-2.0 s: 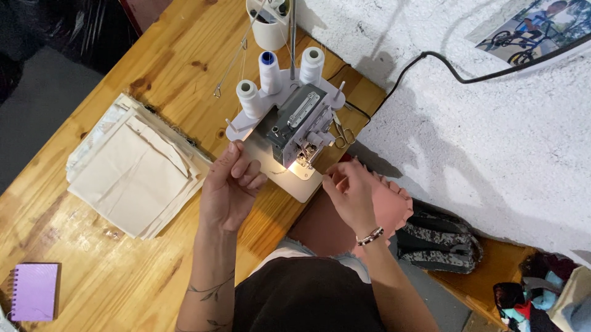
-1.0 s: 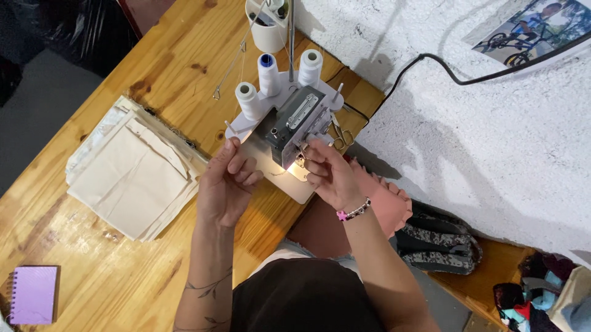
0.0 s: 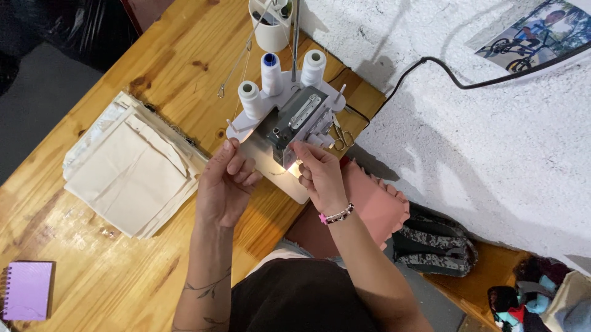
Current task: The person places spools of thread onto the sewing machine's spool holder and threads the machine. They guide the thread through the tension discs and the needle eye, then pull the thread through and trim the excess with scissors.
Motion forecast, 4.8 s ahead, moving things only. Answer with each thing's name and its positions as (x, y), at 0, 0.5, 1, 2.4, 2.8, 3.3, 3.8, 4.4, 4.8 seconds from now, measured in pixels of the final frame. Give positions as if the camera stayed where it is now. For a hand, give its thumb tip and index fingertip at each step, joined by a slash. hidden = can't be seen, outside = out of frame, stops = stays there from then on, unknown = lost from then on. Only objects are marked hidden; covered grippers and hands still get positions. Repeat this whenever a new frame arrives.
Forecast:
white thread strand: (257, 141) (259, 143) (258, 142) (299, 149) (287, 155) (287, 162) (277, 164) stops
left hand: (230, 143)/(236, 145) (234, 144)/(239, 146) (235, 144)/(241, 147) (293, 158)/(298, 138) (282, 158)/(286, 161) (283, 164)/(285, 168) (270, 166)/(275, 168) (272, 163)/(277, 167) (265, 158)/(270, 165)
right hand: (297, 146)/(291, 146) (303, 147)/(298, 151) (306, 148)/(299, 149) (305, 155)/(303, 158) (313, 153)/(310, 155) (316, 143)/(306, 142) (305, 154)/(300, 147) (280, 160)/(274, 158) (309, 161)/(302, 173)

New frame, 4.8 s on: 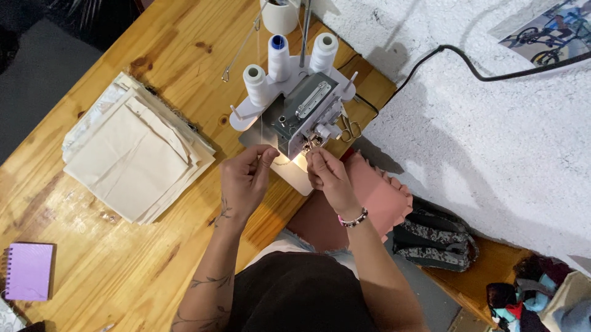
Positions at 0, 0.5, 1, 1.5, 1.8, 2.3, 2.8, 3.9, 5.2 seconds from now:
white thread strand: (280, 152) (279, 149) (292, 153) (295, 150) (290, 148) (289, 155) (286, 157) (281, 152) (285, 150)
left hand: (270, 149)/(276, 156) (253, 139)/(268, 157) (288, 140)/(267, 150) (299, 153)/(272, 151) (291, 152)/(264, 152) (292, 155)/(265, 149) (289, 155)/(264, 152) (275, 150)/(254, 150) (276, 150)/(255, 150)
right hand: (316, 153)/(308, 165) (316, 169)/(309, 181) (299, 189)/(297, 201) (311, 143)/(313, 133) (292, 141)/(291, 144) (285, 171)/(284, 173) (287, 172)/(286, 173) (312, 157)/(309, 155) (300, 141)/(296, 142)

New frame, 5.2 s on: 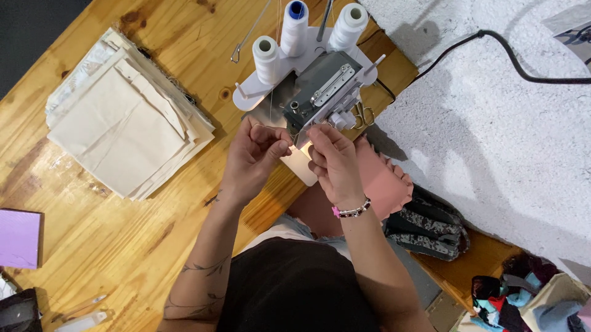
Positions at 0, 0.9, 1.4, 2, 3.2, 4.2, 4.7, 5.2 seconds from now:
white thread strand: (295, 141) (311, 131) (308, 129) (308, 130) (314, 131) (307, 133) (294, 132) (294, 129)
left hand: (285, 141)/(262, 140) (311, 130)/(269, 122) (310, 133)/(271, 126) (309, 131)/(271, 126) (312, 131)/(284, 128) (299, 129)/(274, 132) (300, 134)/(263, 139) (298, 129)/(261, 138)
right hand: (313, 131)/(308, 133) (316, 134)/(314, 136) (312, 127)/(309, 123) (313, 130)/(309, 126) (323, 136)/(322, 138) (322, 149)/(325, 148) (355, 126)/(366, 126) (359, 127)/(365, 122)

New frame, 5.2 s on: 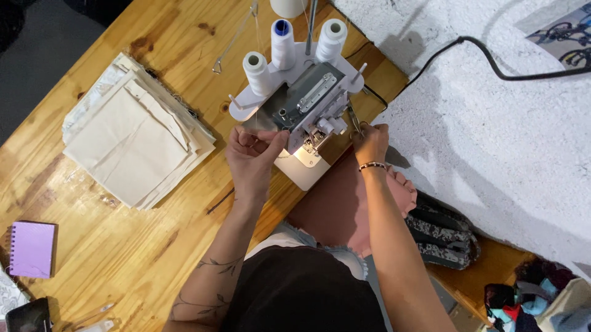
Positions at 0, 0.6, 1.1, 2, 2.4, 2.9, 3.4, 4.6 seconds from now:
metal scissors: (356, 123) (357, 186) (309, 176) (311, 178) (310, 172) (327, 174) (328, 176) (357, 151)
white thread strand: (282, 132) (272, 131) (274, 131) (276, 134) (275, 135) (274, 133) (270, 130) (253, 133)
left hand: (285, 132)/(251, 141) (281, 132)/(248, 140) (285, 131)/(247, 138) (281, 135)/(255, 149) (282, 135)/(256, 148) (283, 133)/(249, 146) (278, 129)/(243, 143) (263, 130)/(233, 146)
right hand: (354, 133)/(360, 128) (349, 206)/(353, 218) (302, 218)/(315, 211) (315, 215)/(316, 214) (306, 209)/(317, 208) (329, 215)/(325, 214) (338, 220)/(328, 217) (349, 168)/(358, 178)

